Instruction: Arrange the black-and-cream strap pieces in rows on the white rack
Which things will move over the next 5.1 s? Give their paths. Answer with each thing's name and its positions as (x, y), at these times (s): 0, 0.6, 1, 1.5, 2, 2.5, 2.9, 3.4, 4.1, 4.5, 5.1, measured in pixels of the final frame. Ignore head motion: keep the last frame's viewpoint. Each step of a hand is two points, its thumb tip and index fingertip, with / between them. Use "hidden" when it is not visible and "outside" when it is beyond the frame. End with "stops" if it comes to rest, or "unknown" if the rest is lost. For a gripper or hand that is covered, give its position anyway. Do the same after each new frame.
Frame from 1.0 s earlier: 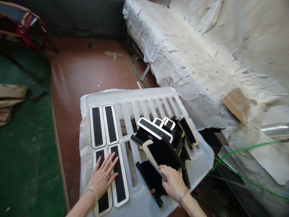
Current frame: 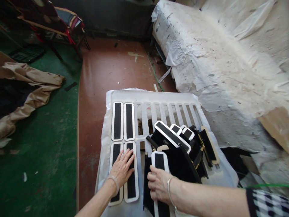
black-and-cream strap piece: (160, 179) (150, 170) (147, 169) (146, 168) (146, 166) (146, 166) (149, 170) (146, 159) (145, 142) stops
black-and-cream strap piece: (173, 136) (173, 136) (173, 136) (173, 136) (173, 136) (173, 136) (173, 136) (173, 136) (173, 136) (171, 136) (165, 124)
left hand: (132, 168)/(135, 155) (132, 168)/(136, 155) (134, 167)/(137, 155) (134, 167)/(137, 155) (136, 165)/(139, 153) (139, 165)/(142, 150) (140, 179)/(144, 155) (144, 166)/(145, 150) (146, 160)/(148, 146) (144, 158)/(147, 146) (141, 147)/(143, 136)
right hand: (157, 194)/(158, 196) (144, 170)/(145, 170) (145, 164)/(139, 161) (149, 163)/(147, 162) (147, 162)/(149, 166) (146, 161)/(148, 167) (148, 161)/(152, 167) (148, 160)/(148, 166) (189, 152)/(190, 148) (171, 139)/(174, 130) (169, 114)/(170, 117)

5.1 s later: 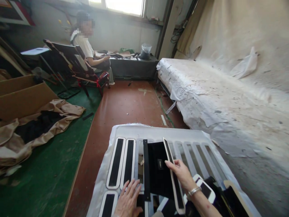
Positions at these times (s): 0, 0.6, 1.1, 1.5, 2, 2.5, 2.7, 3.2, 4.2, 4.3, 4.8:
black-and-cream strap piece: (166, 172) (153, 160) (143, 161) (140, 161) (140, 163) (140, 162) (141, 162) (141, 162) (141, 163) (141, 164) (141, 166)
left hand: (138, 204)/(141, 186) (134, 202)/(137, 178) (131, 181)/(134, 171) (131, 173)/(134, 172) (131, 175)/(134, 170) (132, 174)/(134, 167) (133, 174)/(135, 166) (136, 186)/(139, 166) stops
right hand: (168, 160)/(171, 163) (148, 152)/(156, 147) (139, 155)/(148, 150) (137, 156)/(145, 148) (135, 158)/(144, 148) (136, 156)/(144, 146) (138, 153)/(145, 145) (142, 151)/(147, 148) (142, 150)/(143, 153) (142, 150)/(143, 153) (145, 152)/(148, 156)

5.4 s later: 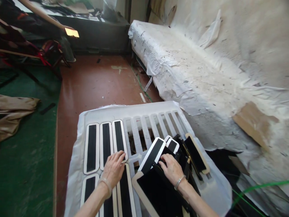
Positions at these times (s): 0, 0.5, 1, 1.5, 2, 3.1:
black-and-cream strap piece: (153, 156) (155, 155) (150, 149) (146, 142) (137, 134) (133, 141)
left hand: (122, 164)/(127, 155) (151, 171)/(150, 174) (142, 167)/(141, 165) (134, 159)/(134, 150) (130, 147)/(132, 144) (127, 150)/(128, 155)

